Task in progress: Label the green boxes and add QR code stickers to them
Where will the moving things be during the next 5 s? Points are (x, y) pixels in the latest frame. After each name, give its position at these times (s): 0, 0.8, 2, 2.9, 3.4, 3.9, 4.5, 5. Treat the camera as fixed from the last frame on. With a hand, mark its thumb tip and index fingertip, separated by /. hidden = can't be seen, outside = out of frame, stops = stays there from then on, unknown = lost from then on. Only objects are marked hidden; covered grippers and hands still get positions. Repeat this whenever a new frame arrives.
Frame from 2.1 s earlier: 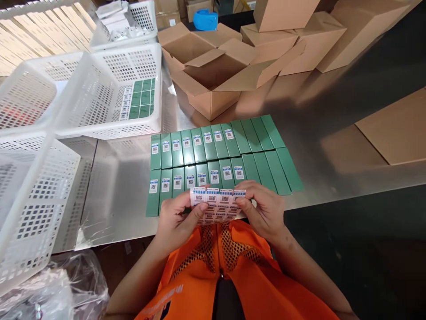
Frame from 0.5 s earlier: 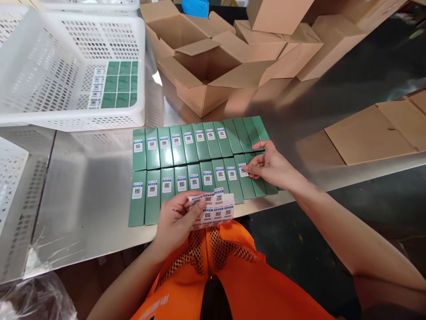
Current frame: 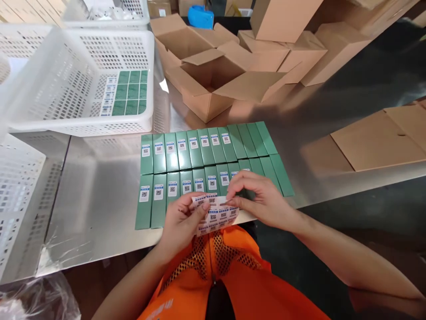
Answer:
QR code sticker: (224, 201) (238, 138) stops
QR code sticker: (212, 202) (214, 200) (249, 134) stops
QR code sticker: (199, 203) (202, 202) (199, 198) (201, 207) (259, 131) stops
QR code sticker: (234, 212) (235, 216) (236, 211) (237, 216) (237, 218) (235, 214) (238, 201) (279, 166)
QR code sticker: (224, 215) (224, 217) (225, 212) (225, 216) (225, 219) (225, 216) (226, 202) (222, 198)
QR code sticker: (213, 217) (215, 219) (215, 215) (215, 219) (215, 222) (216, 220) (216, 204) (211, 200)
QR code sticker: hidden hidden hidden hidden (206, 225) (205, 223) (204, 205) (199, 200)
left hand: (211, 201)/(209, 198) (212, 201)/(211, 198) (210, 200)/(208, 194) (201, 202)/(205, 194) (204, 197)/(209, 195) (201, 194)/(204, 191) (212, 206)/(208, 196) (206, 198)/(206, 206)
right hand: (230, 199)/(232, 198) (236, 138)/(243, 123) (246, 134)/(255, 116) (210, 209)/(209, 216) (259, 131)/(272, 115) (253, 137)/(267, 121) (235, 192)/(231, 185) (281, 166)/(284, 164)

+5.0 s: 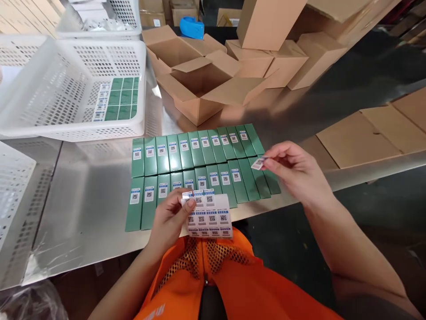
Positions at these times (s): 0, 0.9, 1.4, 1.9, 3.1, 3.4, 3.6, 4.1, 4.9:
sheet of QR code stickers: (208, 215) (209, 211) (209, 215) (208, 214) (210, 218) (210, 217) (214, 216) (208, 218) (217, 219)
QR code sticker: (258, 164) (245, 170) stops
QR code sticker: (210, 197) (213, 198) (269, 158) (257, 170) (261, 170) stops
QR code sticker: (198, 199) (203, 200) (204, 203) (202, 202) (268, 165) (266, 166) hidden hidden hidden
QR code sticker: (187, 199) (191, 200) (193, 201) (190, 201) (194, 202) (194, 202) (196, 200) (198, 204) (254, 148)
left hand: (193, 198)/(194, 205) (197, 200)/(197, 207) (197, 201)/(198, 207) (196, 200)/(197, 208) (199, 201)/(197, 212) (198, 201)/(198, 210) (199, 200)/(193, 214) (199, 204)/(201, 212) (197, 201)/(204, 209)
right hand: (259, 164)/(263, 161) (219, 199)/(218, 189) (268, 155)/(272, 150) (255, 170)/(264, 154) (265, 166)/(272, 148) (264, 167)/(275, 150) (240, 175)/(245, 162) (201, 200)/(202, 199) (258, 147)/(264, 145)

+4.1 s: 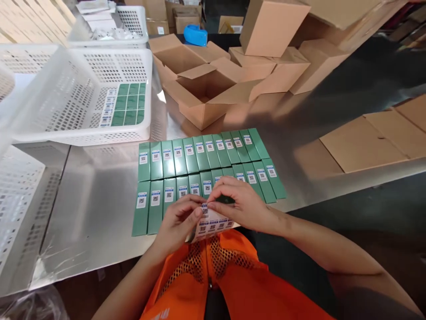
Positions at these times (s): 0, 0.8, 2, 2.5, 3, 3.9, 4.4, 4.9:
sheet of QR code stickers: (213, 223) (222, 224) (203, 208) (30, 92) (111, 115) stops
open cardboard box: (204, 97) (204, 97) (204, 97) (204, 97) (204, 97) (204, 97) (204, 97) (274, 75)
QR code sticker: (205, 210) (262, 155) (258, 139) stops
left hand: (206, 209)/(208, 217) (204, 206)/(210, 214) (142, 164)/(145, 175) outside (42, 83)/(37, 79) (126, 168)/(143, 158) (127, 170)/(141, 155) (142, 173)/(139, 158)
right hand: (208, 205)/(209, 205) (266, 153)/(271, 152) (281, 129)/(286, 136) (284, 129)/(286, 131) (283, 133)/(286, 132) (266, 141)/(259, 137) (229, 115)/(236, 111) (344, 44)/(337, 46)

